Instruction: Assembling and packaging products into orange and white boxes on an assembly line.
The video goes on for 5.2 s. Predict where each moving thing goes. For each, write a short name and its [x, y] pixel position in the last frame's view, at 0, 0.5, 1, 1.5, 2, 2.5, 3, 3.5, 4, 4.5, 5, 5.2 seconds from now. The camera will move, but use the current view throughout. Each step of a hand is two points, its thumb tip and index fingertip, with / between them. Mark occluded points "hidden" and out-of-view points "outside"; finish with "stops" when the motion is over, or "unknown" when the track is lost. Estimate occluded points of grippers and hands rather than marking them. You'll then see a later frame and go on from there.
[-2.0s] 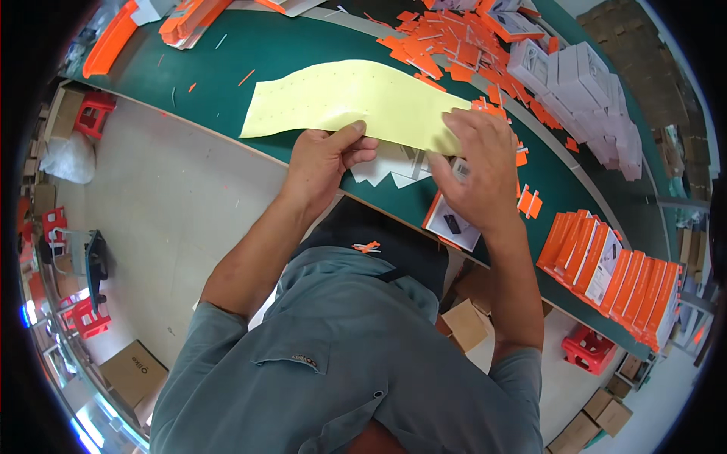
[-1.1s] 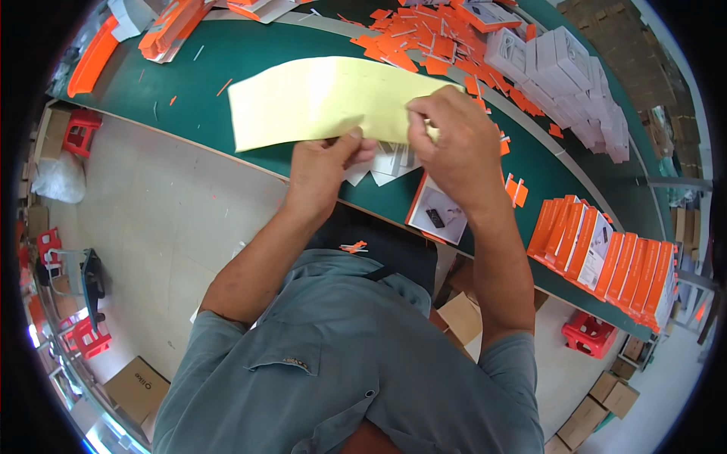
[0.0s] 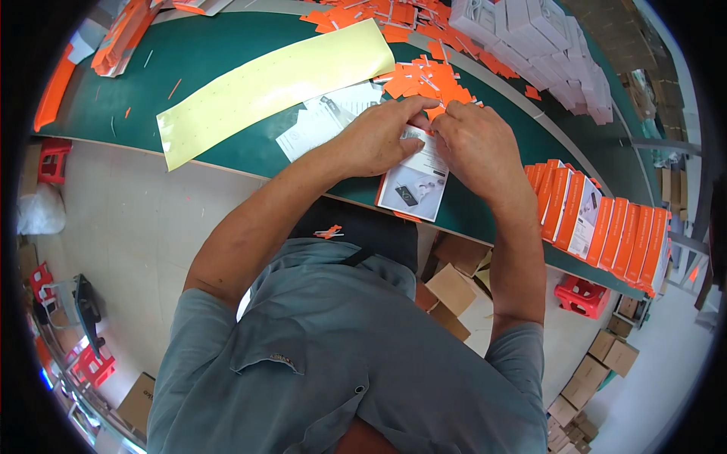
orange and white product box: [415, 174] [415, 178] [417, 169] [442, 238] [594, 225] stops
white plastic tray with charger: hidden hidden hidden hidden hidden hidden [529, 11] [427, 136] [425, 144] [414, 149] [407, 152] [406, 152]
orange and white product box: hidden hidden hidden hidden hidden hidden hidden outside [225, 59] stops
white instruction leaflet: hidden hidden hidden hidden hidden hidden hidden hidden hidden [304, 166] [402, 155] [399, 159]
left hand: [419, 146]/[433, 104] [409, 154]/[434, 124] [422, 213]/[430, 162] [405, 267]/[442, 251] [395, 177]/[420, 133] [355, 137]/[361, 107] outside outside [181, 111]/[176, 110] [277, 193]/[286, 176] [368, 175]/[387, 157] [371, 184]/[388, 172]
right hand: [445, 139]/[445, 127] [437, 167]/[447, 137] [434, 165]/[448, 139] [438, 271]/[459, 212] [558, 201]/[592, 195] [530, 27]/[559, 23] [530, 16]/[544, 15] [420, 172]/[433, 153] [415, 187]/[421, 171] [400, 201]/[410, 178] [426, 147]/[436, 126] [425, 143]/[427, 126]

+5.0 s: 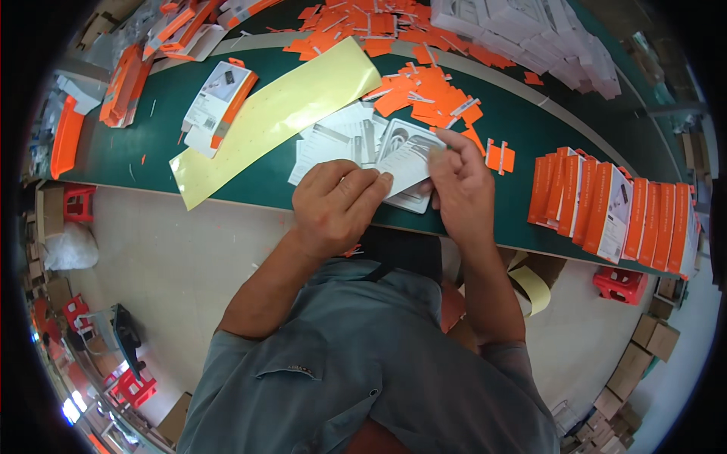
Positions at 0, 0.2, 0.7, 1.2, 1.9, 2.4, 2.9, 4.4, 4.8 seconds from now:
white plastic tray with charger: [409, 165] [409, 164] [409, 166] [409, 166] [413, 163] [415, 160] [410, 169] [414, 179] [412, 181]
orange and white product box: [219, 104] [219, 104] [219, 104] [219, 104] [219, 104] [219, 104] [219, 104] [244, 125] [263, 167]
white instruction leaflet: [402, 169] [400, 173] [416, 164] [410, 172] [412, 163] [412, 159] [414, 149] [409, 176] [407, 179]
white instruction leaflet: hidden hidden [366, 188] [341, 179] hidden hidden hidden hidden hidden
left hand: [371, 194]/[385, 174] [376, 202]/[390, 189] [340, 217]/[349, 201] [384, 216]/[376, 177] [386, 184]/[385, 174] [392, 171]/[387, 164] [380, 200]/[370, 169] [209, 147]/[208, 135] [233, 177]/[257, 114]
right hand: [427, 157]/[436, 134] [425, 153]/[426, 134] [436, 139]/[434, 136] [423, 146]/[433, 145] [426, 135]/[439, 140] [430, 132]/[440, 136] [444, 124]/[450, 126] [406, 212]/[408, 152] [399, 210]/[398, 156]

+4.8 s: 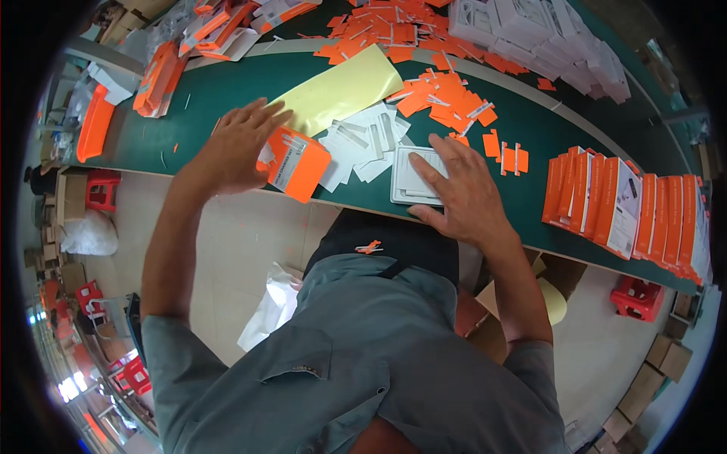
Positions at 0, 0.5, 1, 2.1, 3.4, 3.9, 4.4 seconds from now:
white plastic tray with charger: [427, 176] [424, 169] [411, 193] [386, 209] hidden hidden hidden
orange and white product box: [289, 161] [326, 162] [351, 183] [369, 218] [377, 265] [374, 272] [377, 278]
white instruction leaflet: [424, 175] [421, 166] [407, 188] hidden hidden hidden hidden
left hand: [260, 170]/[285, 113] [312, 213]/[314, 125] [339, 228]/[337, 142] [355, 272]/[369, 201] [363, 251]/[367, 237] [365, 252]/[366, 237] [369, 247]/[374, 246]
right hand: [416, 206]/[415, 152] [413, 201]/[414, 148] [397, 228]/[398, 163] [380, 238]/[399, 184] [405, 258]/[408, 241] [401, 255]/[401, 239] [402, 249]/[402, 249]

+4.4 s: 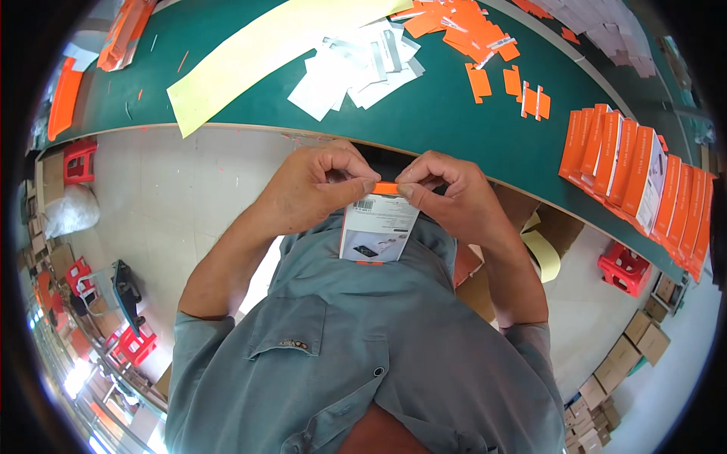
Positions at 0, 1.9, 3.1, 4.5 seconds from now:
yellow sticker sheet: [278, 43] [236, 23] [316, 28] [309, 27]
orange and white product box: [377, 225] [419, 126] [419, 126] [426, 119]
left hand: [366, 186]/[371, 185] [136, 111]/[157, 80] [326, 49]/[332, 46] [422, 86]/[433, 43]
right hand: [405, 190]/[405, 190] [342, 2]/outside [345, 41]/[339, 25] [457, 69]/[458, 62]

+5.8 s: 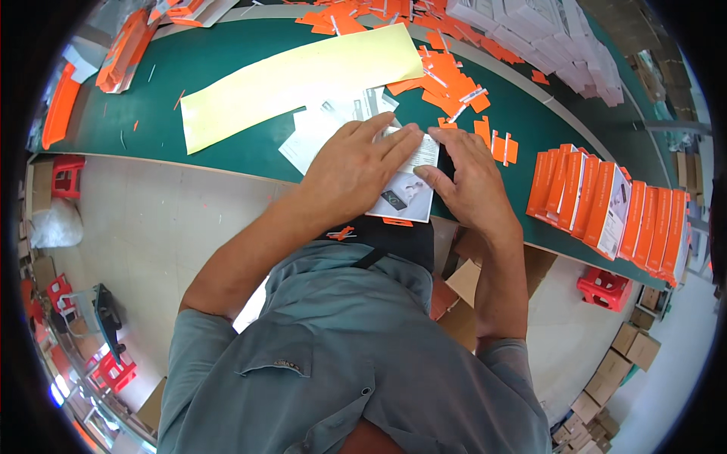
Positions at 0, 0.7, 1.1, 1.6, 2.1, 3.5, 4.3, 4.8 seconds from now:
orange and white product box: [407, 178] [419, 200] [591, 201] [626, 203] [624, 214] stops
white plastic tray with charger: hidden hidden hidden hidden [579, 27] [412, 154] [396, 167] [381, 173]
white instruction leaflet: hidden hidden hidden hidden hidden [321, 149] [390, 155] [376, 158]
left hand: [394, 166]/[415, 133] [390, 243]/[410, 199] [402, 250]/[432, 189] [386, 223]/[404, 173] [348, 203]/[355, 164] [296, 182]/[308, 157] [397, 211]/[391, 172] [382, 217]/[388, 170]
right hand: [421, 172]/[434, 133] [430, 226]/[452, 162] [559, 235]/[624, 211] [606, 206]/[630, 205] [563, 22]/[597, 36] [400, 204]/[414, 161] [389, 133]/[389, 108] [387, 136]/[395, 113]

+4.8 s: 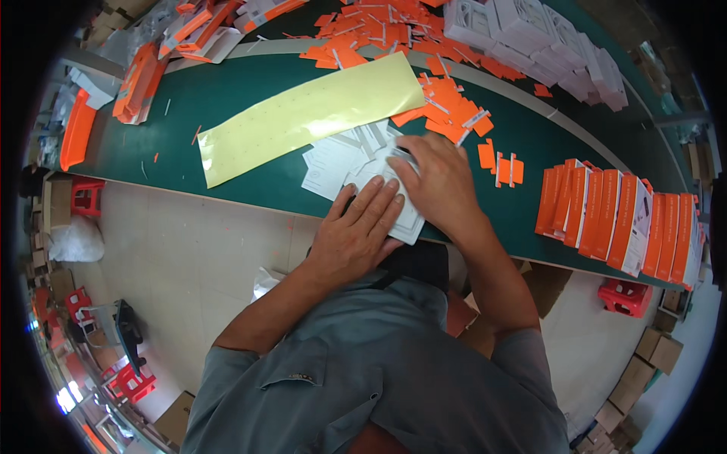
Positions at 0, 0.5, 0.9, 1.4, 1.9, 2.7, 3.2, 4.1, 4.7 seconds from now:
white plastic tray with charger: [392, 202] [400, 206] [398, 218] [403, 201] [401, 193] [421, 170] [412, 196] [408, 192] [408, 199]
white instruction leaflet: [386, 187] [400, 204] [402, 217] [405, 200] [404, 193] [421, 170] [410, 195] [409, 185] [409, 196]
orange and white product box: hidden hidden outside [277, 129] [304, 166] [338, 166] [340, 175] [337, 185] [336, 183]
left hand: [395, 243]/[398, 199] [288, 34]/[272, 17] outside [289, 180]/[305, 157] [269, 156]/[316, 122] [317, 216]/[327, 138] [314, 223]/[328, 140] [311, 239]/[333, 156] [311, 238]/[329, 154]
right hand: [396, 166]/[403, 143] [393, 247]/[392, 180] [392, 266]/[392, 191] [392, 236]/[406, 169] [401, 223]/[409, 166] [407, 205]/[440, 139] [407, 227]/[412, 161] [405, 221]/[411, 163] [405, 229]/[413, 172]

